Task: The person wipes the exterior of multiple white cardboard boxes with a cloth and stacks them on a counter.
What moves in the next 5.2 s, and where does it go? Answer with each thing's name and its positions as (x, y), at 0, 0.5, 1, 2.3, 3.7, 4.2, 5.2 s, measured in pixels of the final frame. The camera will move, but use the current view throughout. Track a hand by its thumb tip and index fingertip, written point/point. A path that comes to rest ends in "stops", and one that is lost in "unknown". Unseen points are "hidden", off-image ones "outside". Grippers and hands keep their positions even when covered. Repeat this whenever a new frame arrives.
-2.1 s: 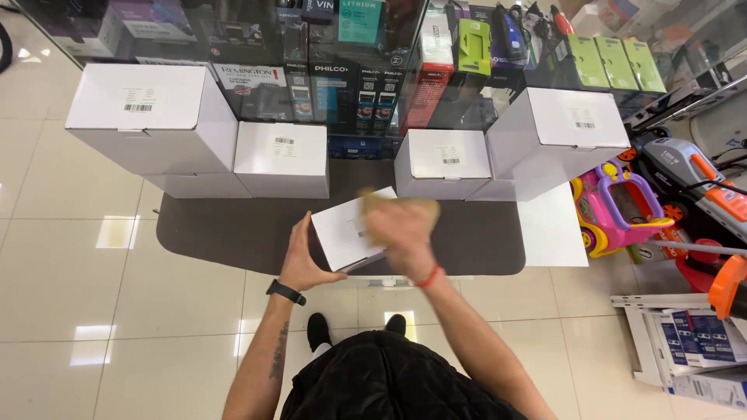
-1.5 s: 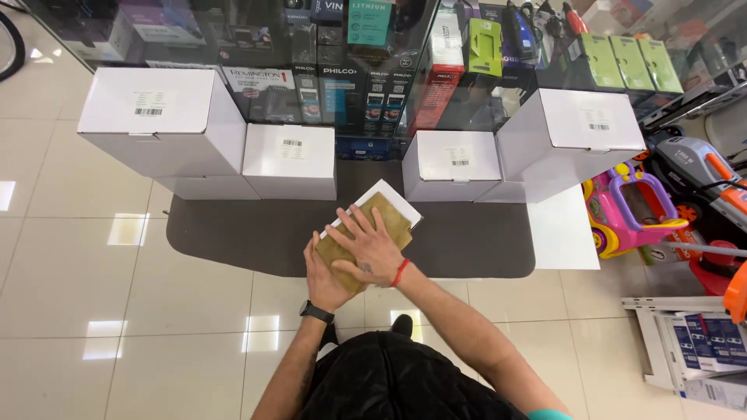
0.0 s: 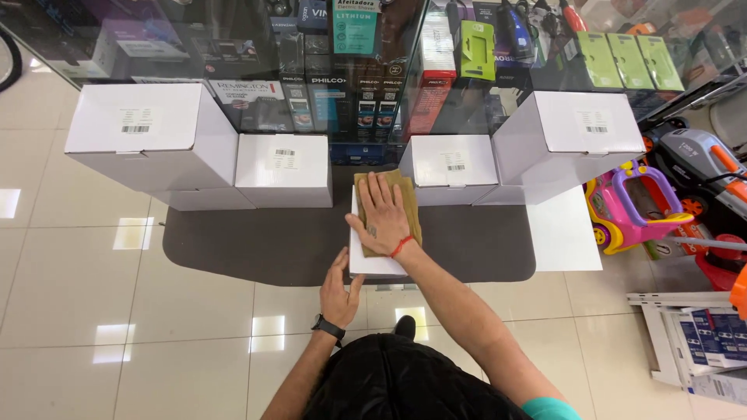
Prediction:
tan cleaning cloth: (386, 212) (392, 232) (407, 229) (443, 281) (382, 264) (367, 259) (398, 248)
left hand: (360, 273)/(349, 257) (352, 273)/(331, 250) (400, 285)/(376, 241) (388, 286)/(342, 243) (352, 283)/(340, 255) (344, 280)/(339, 256) (349, 284)/(339, 254)
right hand: (345, 221)/(360, 185) (353, 242)/(359, 207) (401, 229)/(411, 199) (463, 266)/(459, 253) (360, 285)/(345, 260) (343, 279)/(332, 253) (383, 258)/(379, 231)

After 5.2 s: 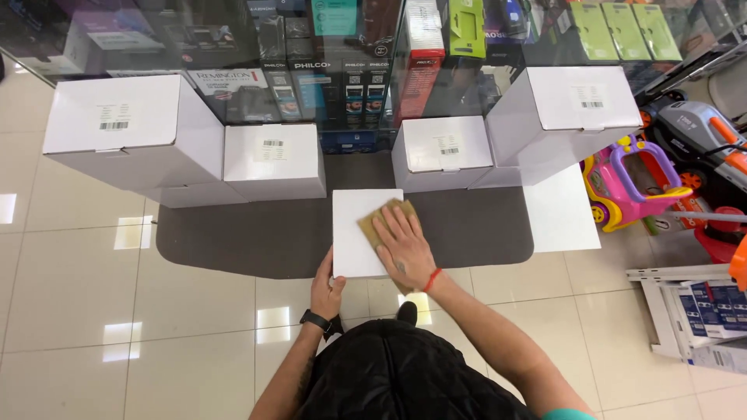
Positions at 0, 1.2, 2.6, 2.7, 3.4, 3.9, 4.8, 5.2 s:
white cardboard box: (366, 233) (367, 232) (363, 251) (365, 251) (454, 158) (477, 123) (478, 117) (478, 117)
tan cleaning cloth: (392, 237) (397, 241) (411, 295) (415, 303) (443, 239) (462, 207) (442, 248) (395, 262)
left hand: (344, 275)/(333, 246) (343, 270)/(338, 256) (361, 303)/(332, 246) (357, 305)/(334, 247) (415, 207)/(433, 134) (435, 159)/(452, 106) (409, 234)/(393, 196) (323, 254)/(293, 232)
right hand: (377, 248)/(372, 221) (391, 233)/(411, 209) (412, 283)/(395, 266) (413, 286)/(395, 279) (452, 198)/(444, 191) (469, 166)/(455, 177) (431, 216)/(430, 221) (374, 239)/(381, 240)

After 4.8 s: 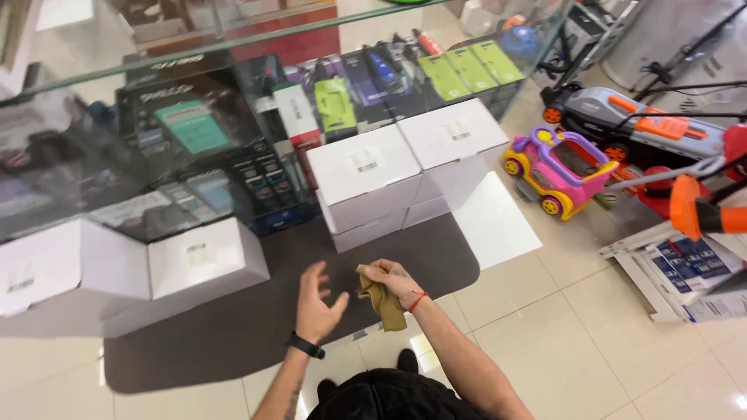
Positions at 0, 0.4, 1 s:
tan cleaning cloth: (382, 297) (342, 325) (238, 344)
left hand: (346, 295)/(321, 262) (271, 339)/(238, 326) (77, 371)/(21, 368)
right hand: (361, 271)/(364, 275) (314, 309)/(324, 308) (213, 341)/(208, 327)

